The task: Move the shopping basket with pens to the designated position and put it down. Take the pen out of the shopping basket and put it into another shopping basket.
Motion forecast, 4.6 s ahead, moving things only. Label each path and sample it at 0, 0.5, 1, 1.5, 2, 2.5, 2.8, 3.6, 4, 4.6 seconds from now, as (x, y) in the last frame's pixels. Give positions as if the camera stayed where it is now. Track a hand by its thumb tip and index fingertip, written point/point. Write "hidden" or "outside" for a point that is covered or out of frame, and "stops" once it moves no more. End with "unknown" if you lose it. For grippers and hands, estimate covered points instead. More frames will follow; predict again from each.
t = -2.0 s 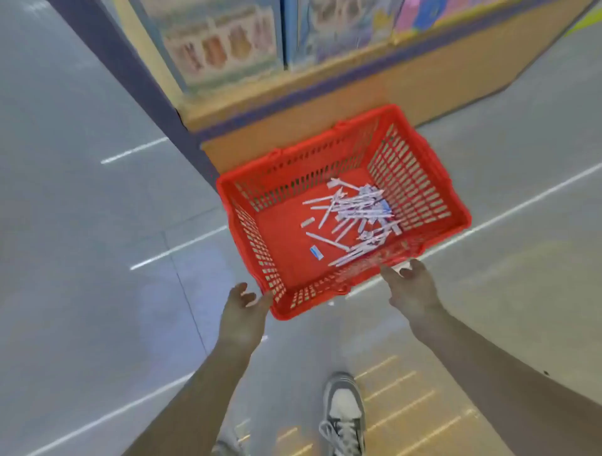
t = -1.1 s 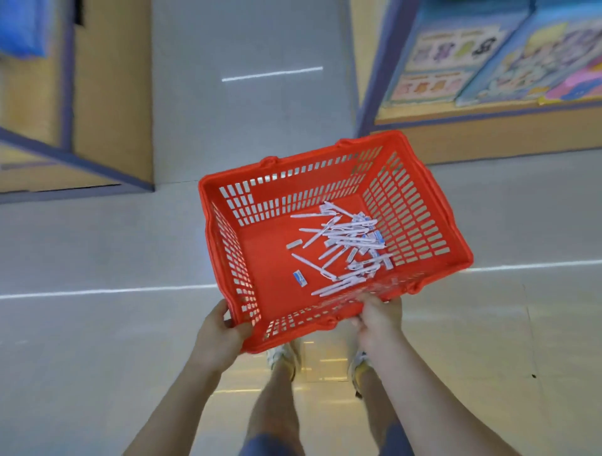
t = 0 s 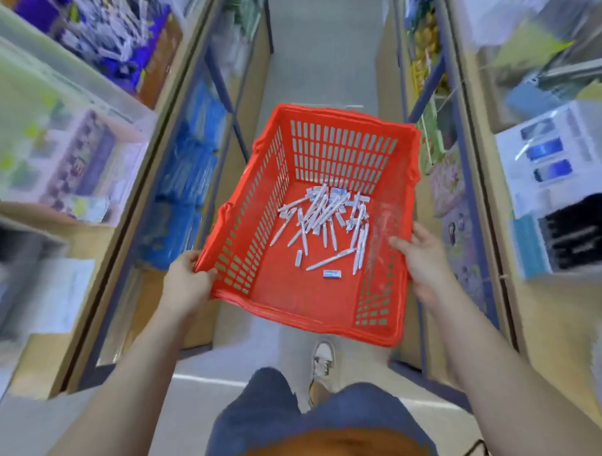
red shopping basket: (315, 226) (313, 83) outside outside outside outside outside (428, 6) (435, 20) (427, 21)
left hand: (215, 273)/(214, 262) (245, 92)/(244, 90) outside outside outside outside outside outside outside outside
right hand: (386, 242)/(389, 222) (367, 110)/(370, 89) outside outside outside outside outside (424, 5)/(429, 11) (432, 17)/(435, 23) outside

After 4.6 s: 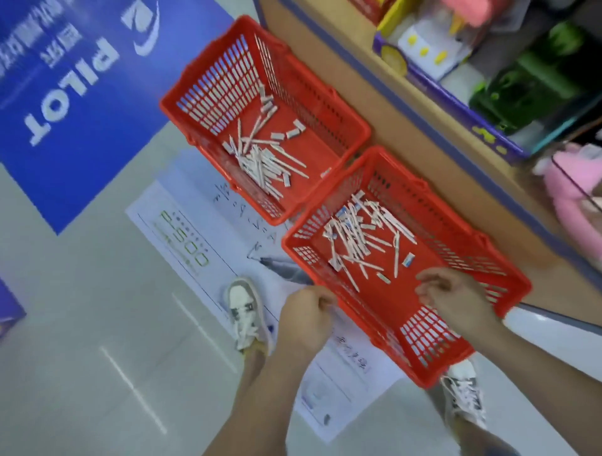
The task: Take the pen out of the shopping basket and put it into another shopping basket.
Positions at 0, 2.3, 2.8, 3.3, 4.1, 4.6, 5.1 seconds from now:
bunch of white pens: hidden hidden hidden hidden (269, 152) (266, 98) (347, 216)
bunch of white pens: hidden hidden hidden hidden (266, 165) (326, 199) (403, 243)
right hand: (433, 293)/(416, 284) (396, 232)/(388, 236) (388, 203)/(385, 194) (281, 168)/(283, 163) (272, 172)/(279, 176) unknown

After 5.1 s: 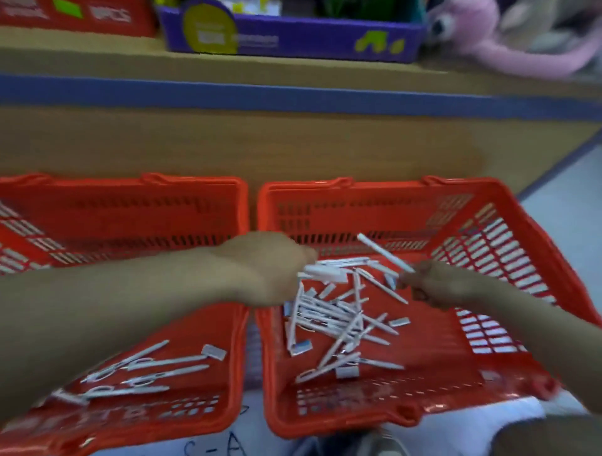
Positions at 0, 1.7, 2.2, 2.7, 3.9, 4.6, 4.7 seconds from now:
bunch of white pens: hidden (125, 325) (62, 292) (323, 253) hidden hidden hidden
bunch of white pens: hidden (148, 343) (135, 247) (366, 253) hidden hidden hidden
bunch of white pens: hidden hidden (21, 350) hidden (49, 342) (61, 331) (57, 329)
bunch of white pens: hidden hidden hidden hidden (140, 285) (106, 356) (123, 367)
left hand: (298, 272)/(306, 268) (98, 339)/(110, 304) (77, 293)/(69, 293) (329, 276)/(316, 261) (70, 333)/(59, 310) (72, 320)/(59, 305) (66, 320)/(57, 319)
right hand: (397, 276)/(401, 290) (166, 338)/(171, 335) (135, 260)/(134, 271) (372, 266)/(381, 271) (164, 286)/(150, 267) (130, 353)/(127, 345) (144, 356)/(150, 345)

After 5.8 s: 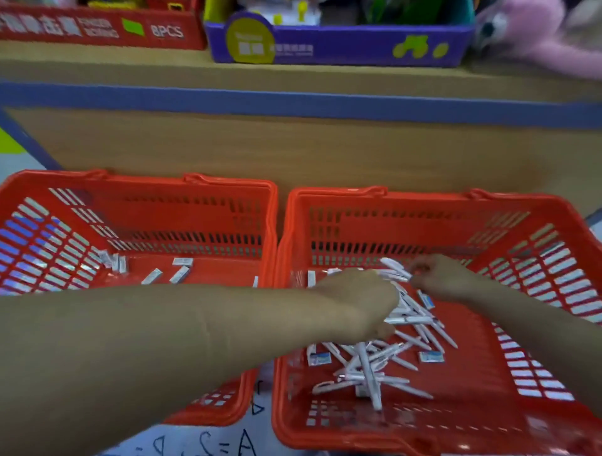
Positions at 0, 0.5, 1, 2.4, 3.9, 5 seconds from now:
pair of white pens: (185, 372) (185, 372) (185, 372) (168, 261) (359, 272) hidden
white pen: (99, 362) (99, 362) (99, 362) (116, 333) (211, 266) hidden
right hand: (415, 283)/(410, 285) (300, 210)/(287, 212) (203, 339)/(193, 337) (168, 267)/(159, 273) (340, 251)/(332, 256) (406, 311)/(392, 286)

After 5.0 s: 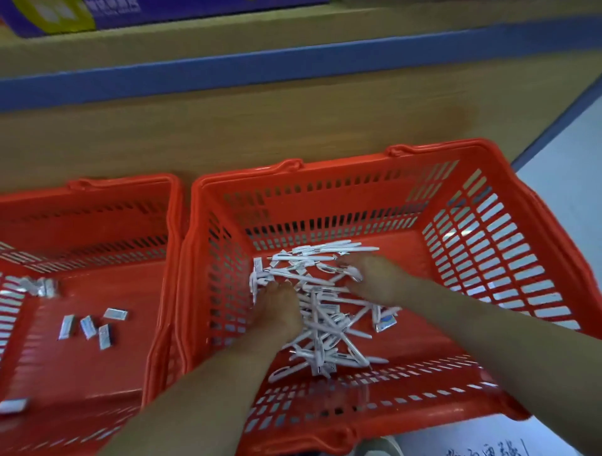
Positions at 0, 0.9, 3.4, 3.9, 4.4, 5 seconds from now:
left hand: (288, 313)/(288, 291) (279, 293)/(280, 270) unknown
right hand: (349, 283)/(336, 259) (329, 275)/(314, 260) unknown

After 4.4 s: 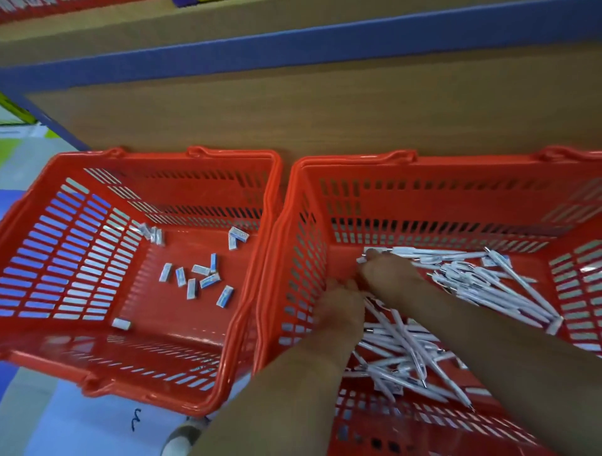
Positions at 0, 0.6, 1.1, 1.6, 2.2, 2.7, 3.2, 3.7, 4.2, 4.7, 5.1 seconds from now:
small blue and white eraser: hidden (399, 279) (429, 249) (224, 208) hidden hidden hidden hidden hidden hidden hidden
small blue and white eraser: hidden hidden (405, 228) (191, 226) hidden hidden hidden hidden hidden hidden hidden
handful of small erasers: hidden hidden hidden hidden hidden hidden hidden hidden hidden (408, 339) (414, 308)
small blue and white eraser: (476, 362) (476, 362) (476, 362) (476, 362) (476, 362) (476, 362) (476, 362) (476, 362) (476, 362) (476, 348) (476, 335)
left hand: (341, 299)/(343, 277) (342, 293)/(347, 276) (416, 239)/(406, 232) (184, 217)/(187, 215) (354, 311)/(357, 307) (357, 321)/(359, 309) (366, 319)/(368, 294) (397, 298)/(408, 237) (404, 384)/(413, 380) (384, 337)/(393, 329) (421, 300)/(436, 301)
right hand: (369, 273)/(364, 266) (407, 285)/(394, 274) (414, 244)/(399, 238) (238, 210)/(221, 176) (377, 347)/(364, 296) (405, 321)/(396, 272) (437, 309)/(438, 313) (439, 305)/(428, 289) (454, 345)/(451, 326) (484, 379)/(486, 347) (467, 322)/(472, 321)

